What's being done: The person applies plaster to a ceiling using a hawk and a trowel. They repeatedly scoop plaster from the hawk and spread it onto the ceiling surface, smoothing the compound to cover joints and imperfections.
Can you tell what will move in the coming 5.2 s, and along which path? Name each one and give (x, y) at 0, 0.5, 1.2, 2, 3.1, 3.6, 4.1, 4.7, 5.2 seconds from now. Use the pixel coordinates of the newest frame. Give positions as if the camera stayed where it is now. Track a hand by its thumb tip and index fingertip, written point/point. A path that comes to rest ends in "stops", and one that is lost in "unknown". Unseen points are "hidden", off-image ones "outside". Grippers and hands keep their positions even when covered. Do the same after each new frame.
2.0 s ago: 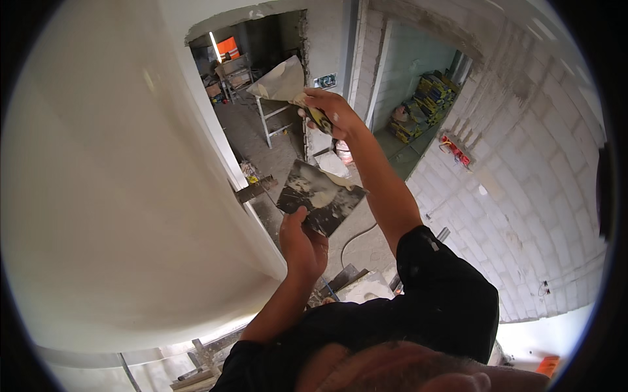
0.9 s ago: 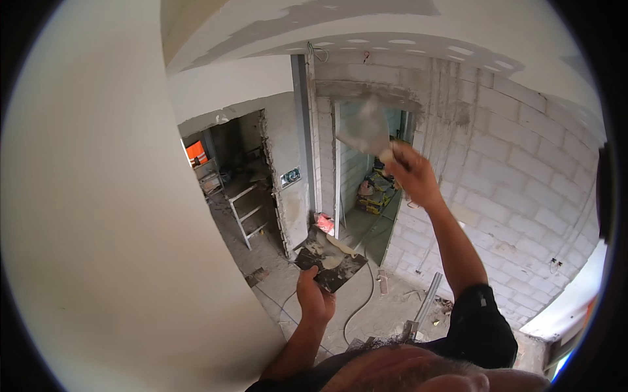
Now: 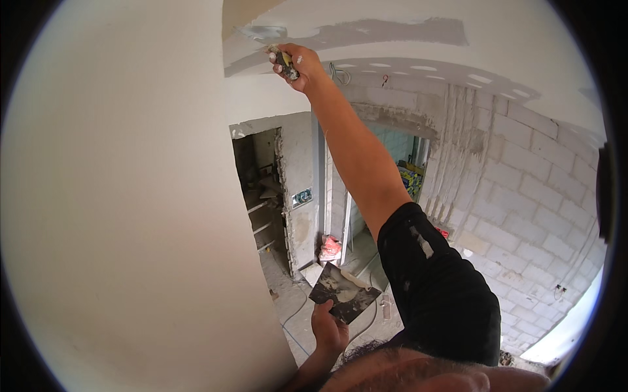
putty knife with yellow-black handle: (272, 47) (316, 34) (444, 28) (382, 290) (246, 11) (242, 19) (249, 16) (264, 4) outside
right hand: (281, 45)/(271, 49) (333, 36)/(318, 41) (468, 36)/(445, 34) (394, 307)/(392, 295) outside (238, 2)/outside outside outside outside

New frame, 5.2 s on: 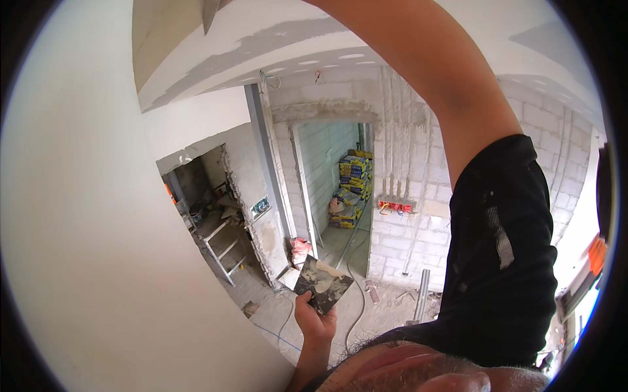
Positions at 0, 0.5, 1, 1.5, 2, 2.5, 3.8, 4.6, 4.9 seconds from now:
putty knife with yellow-black handle: (211, 12) outside outside outside outside (364, 251) (336, 146) (299, 1) outside
right hand: outside outside outside outside outside (389, 265)/(377, 255) (355, 166)/(342, 147) (268, 10)/(270, 19) outside

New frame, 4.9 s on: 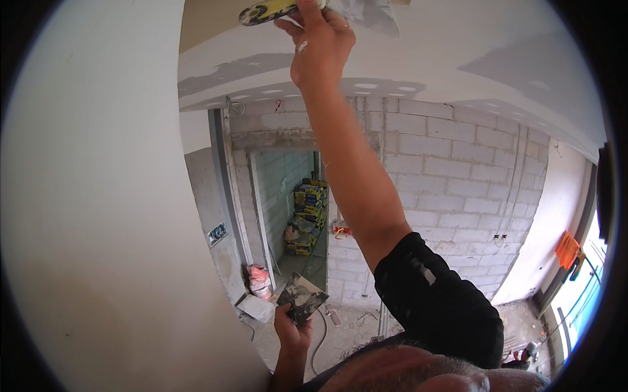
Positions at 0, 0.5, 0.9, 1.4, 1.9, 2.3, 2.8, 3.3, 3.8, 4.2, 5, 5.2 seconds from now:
putty knife with yellow-black handle: (332, 8) (377, 12) (383, 11) (384, 12) (381, 13) (362, 18) (324, 23) (287, 28) (252, 34) (219, 41) (346, 216) (348, 277)
right hand: outside/(295, 1) outside outside outside outside outside outside/(256, 3) (232, 7)/(223, 13) (205, 23)/(198, 29) (187, 45)/(181, 55) (357, 228)/(346, 228) (353, 271)/(335, 281)

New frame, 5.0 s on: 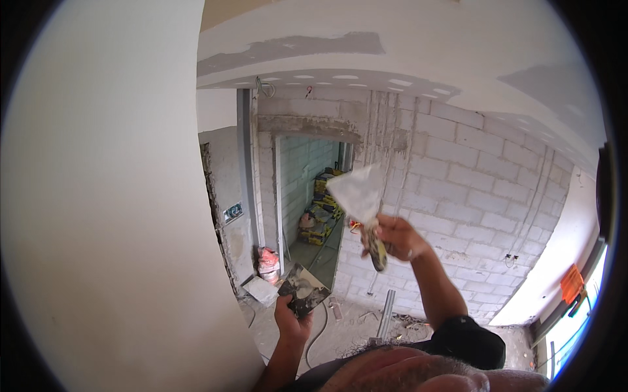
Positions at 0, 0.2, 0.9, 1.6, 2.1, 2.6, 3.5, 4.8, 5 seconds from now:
putty knife with yellow-black handle: (364, 214) (356, 275) (364, 205) (187, 20) (191, 29) (196, 25) hidden (314, 38) (330, 136)
right hand: (373, 228)/(362, 226) (362, 270)/(343, 277) (369, 223)/(363, 213) outside (205, 9)/(214, 3) (198, 6)/(194, 1) outside (377, 46)/(364, 29) (380, 154)/(363, 125)

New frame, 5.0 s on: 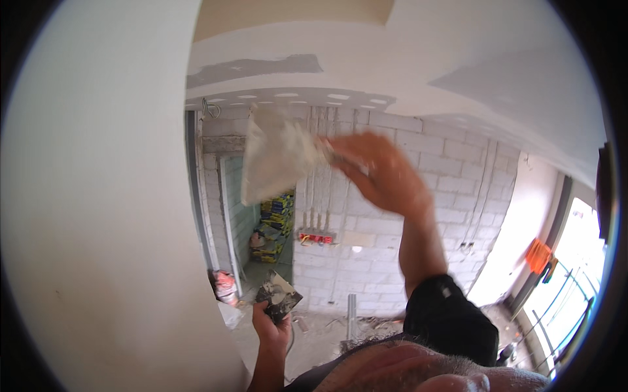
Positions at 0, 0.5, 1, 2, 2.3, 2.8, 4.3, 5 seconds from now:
putty knife with yellow-black handle: (297, 153) (316, 298) (338, 295) (308, 298) (296, 214) (314, 63) (207, 86) (264, 320)
flat metal plaster hawk: (278, 296) (284, 298) (284, 296) (272, 302) (252, 307) (240, 314) (227, 321) (234, 318)
left hand: (265, 301)/(268, 294) (270, 303)/(274, 295) (270, 302)/(274, 293) (259, 307)/(264, 301) (241, 312)/(245, 309) (229, 320)/(235, 315) (220, 330)/(221, 327) (230, 323)/(233, 320)
right hand: (339, 165)/(324, 142) (329, 308)/(322, 297) (345, 305)/(343, 298) (315, 302)/(316, 304) (299, 227)/(294, 222) (313, 80)/(306, 71) (213, 101)/(203, 100) (267, 322)/(272, 329)

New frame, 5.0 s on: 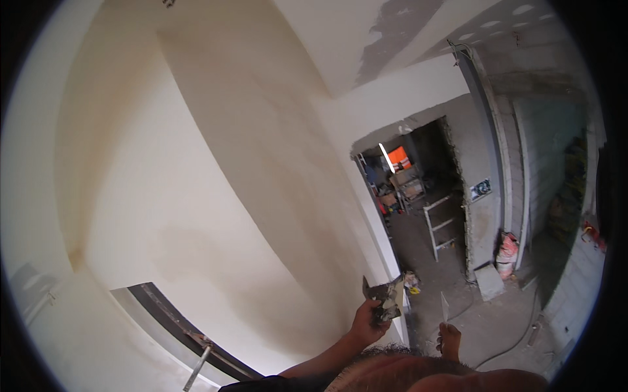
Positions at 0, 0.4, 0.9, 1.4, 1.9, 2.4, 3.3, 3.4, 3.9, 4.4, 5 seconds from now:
putty knife with yellow-black handle: (444, 318) (480, 302) (507, 305) (518, 280) (523, 307) (511, 327) hidden hidden hidden hidden hidden
flat metal plaster hawk: (388, 299) (408, 295) (421, 297) (440, 298) (453, 305) (452, 318) (433, 305) (441, 312) outside outside hidden
left hand: (378, 300)/(386, 300) (395, 298)/(401, 297) (405, 297)/(411, 296) (423, 295)/(435, 291) (435, 305)/(452, 290) (436, 311)/(453, 301) (428, 295)/(439, 297) (432, 301)/(440, 304) (428, 384)/(433, 390) outside unknown
right hand: (445, 321)/(443, 331) (479, 309)/(474, 313) (511, 309)/(500, 308) (535, 285)/(517, 272) (538, 308)/(512, 287) (526, 324)/(507, 313) unknown

